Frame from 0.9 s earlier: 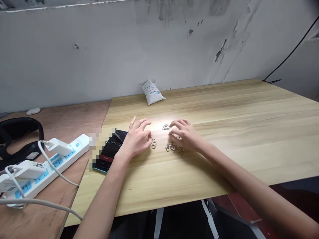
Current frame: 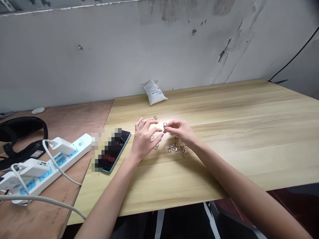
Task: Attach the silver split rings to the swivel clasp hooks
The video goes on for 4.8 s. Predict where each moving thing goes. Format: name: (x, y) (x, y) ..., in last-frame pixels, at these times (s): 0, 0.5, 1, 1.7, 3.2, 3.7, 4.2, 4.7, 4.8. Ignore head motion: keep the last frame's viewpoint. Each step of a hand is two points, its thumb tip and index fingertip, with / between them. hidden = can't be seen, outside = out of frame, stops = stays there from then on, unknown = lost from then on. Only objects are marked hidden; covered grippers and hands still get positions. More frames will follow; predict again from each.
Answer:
silver swivel clasp hook: (164, 127) (163, 131) (161, 134) (161, 131) (160, 130) (162, 129) (162, 130) stops

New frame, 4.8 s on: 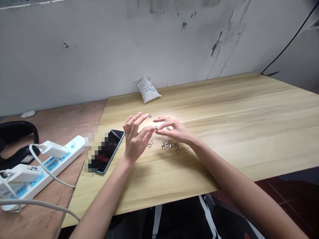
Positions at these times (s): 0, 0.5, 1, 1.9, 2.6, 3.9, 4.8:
silver swivel clasp hook: (150, 116) (150, 116) (150, 116) (150, 116) (150, 116) (150, 117) (154, 125)
left hand: (152, 130)/(154, 129) (154, 129)/(154, 130) (154, 130)/(155, 131) (154, 132)/(153, 131) (153, 130)/(155, 129) (145, 133)/(148, 134) (153, 129)/(153, 128)
right hand: (156, 133)/(156, 134) (155, 131)/(152, 128) (156, 129)/(151, 129) (153, 134)/(151, 131) (156, 131)/(154, 132) (151, 115)/(152, 116) (151, 125)/(153, 129)

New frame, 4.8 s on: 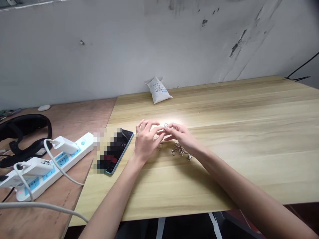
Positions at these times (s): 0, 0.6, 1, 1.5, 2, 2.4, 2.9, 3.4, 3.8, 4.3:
silver swivel clasp hook: (165, 127) (166, 131) (167, 132) (163, 131) (165, 133) (166, 134) (163, 134) (162, 132) (163, 135) (166, 134)
left hand: (164, 132)/(164, 130) (164, 132)/(164, 132) (164, 134)/(165, 134) (161, 131)/(163, 132) (163, 134)/(166, 133) (163, 136)/(166, 137) (161, 135)/(163, 137) (159, 132)/(160, 134) (160, 133)/(161, 135) (161, 134)/(163, 136)
right hand: (163, 128)/(165, 132) (167, 129)/(166, 130) (169, 131)/(166, 130) (165, 133)/(162, 131) (168, 134)/(167, 137) (168, 135)/(168, 139) (166, 135)/(164, 138) (163, 136)/(162, 134) (165, 136)/(163, 138) (171, 132)/(166, 131)

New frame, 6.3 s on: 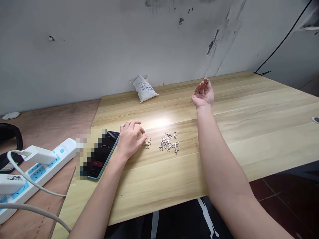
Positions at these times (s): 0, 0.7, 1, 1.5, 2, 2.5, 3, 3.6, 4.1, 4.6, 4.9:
silver swivel clasp hook: (156, 126) (162, 119) (157, 130) (158, 131) (154, 130) (152, 128) (153, 128) (152, 129) (151, 128) stops
left hand: (143, 134)/(143, 135) (146, 135)/(148, 136) (149, 136)/(150, 135) (147, 133)/(148, 136) (148, 130)/(150, 128) (149, 132)/(148, 133) (148, 131)/(147, 132) (148, 131)/(147, 133) (146, 129)/(145, 130) stops
right hand: (208, 82)/(207, 79) (162, 118)/(162, 117) (158, 128)/(157, 130) (161, 132)/(161, 133) (157, 132)/(156, 132) (155, 129)/(153, 130) (156, 126)/(154, 128) (155, 128)/(153, 130) (154, 128)/(152, 131) (152, 129)/(151, 131) (151, 129)/(151, 131)

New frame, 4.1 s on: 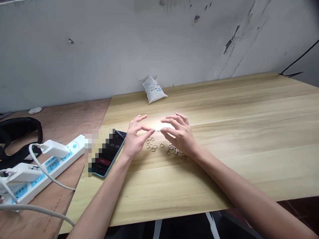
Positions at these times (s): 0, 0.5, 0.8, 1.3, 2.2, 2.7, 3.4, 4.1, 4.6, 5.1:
silver swivel clasp hook: (159, 130) (157, 130) (157, 129) (158, 131) (159, 131) (159, 131) (165, 124) (165, 120) stops
silver split ring: (156, 131) (155, 129) (154, 129) (157, 131) (156, 132) (155, 131) (162, 122) (164, 117) stops
silver swivel clasp hook: hidden hidden hidden hidden hidden hidden hidden (171, 137) (173, 130) (173, 132)
left hand: (154, 131)/(153, 132) (155, 130)/(155, 130) (155, 132)/(154, 131) (156, 134)/(157, 132) (154, 133)/(154, 133) (155, 132)/(155, 129) (151, 135)/(152, 134) (162, 139)/(164, 136) (170, 131)/(169, 133) (172, 131)/(171, 134)
right hand: (162, 131)/(160, 133) (160, 131)/(159, 133) (159, 132)/(159, 133) (159, 133)/(159, 134) (162, 131)/(162, 133) (162, 131)/(162, 133) (170, 125)/(168, 123) (171, 140)/(170, 141) (176, 128)/(175, 131) (174, 131)/(174, 132)

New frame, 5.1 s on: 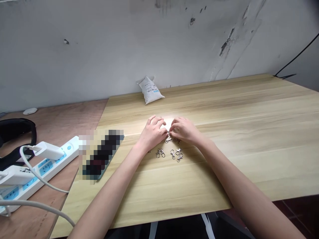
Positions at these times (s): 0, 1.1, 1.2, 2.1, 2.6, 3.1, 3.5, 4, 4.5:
silver swivel clasp hook: (169, 133) (158, 131) (156, 133) (153, 131) (156, 134) (156, 134) (155, 135) (157, 124) (157, 124)
silver split ring: hidden (154, 133) (154, 134) (151, 130) (154, 135) (153, 136) (153, 137) (156, 122) (156, 122)
left hand: (167, 133)/(167, 135) (152, 135)/(153, 136) (153, 135)/(153, 137) (150, 130)/(150, 132) (151, 136)/(155, 136) (152, 137)/(152, 138) (153, 136)/(152, 138) (144, 133)/(144, 132) (149, 139)/(149, 141)
right hand: (170, 132)/(170, 133) (164, 130)/(162, 132) (162, 131)/(161, 133) (160, 131)/(159, 133) (162, 132)/(161, 134) (162, 133)/(161, 135) (162, 134)/(160, 135) (167, 129)/(163, 125) (166, 139)/(166, 140)

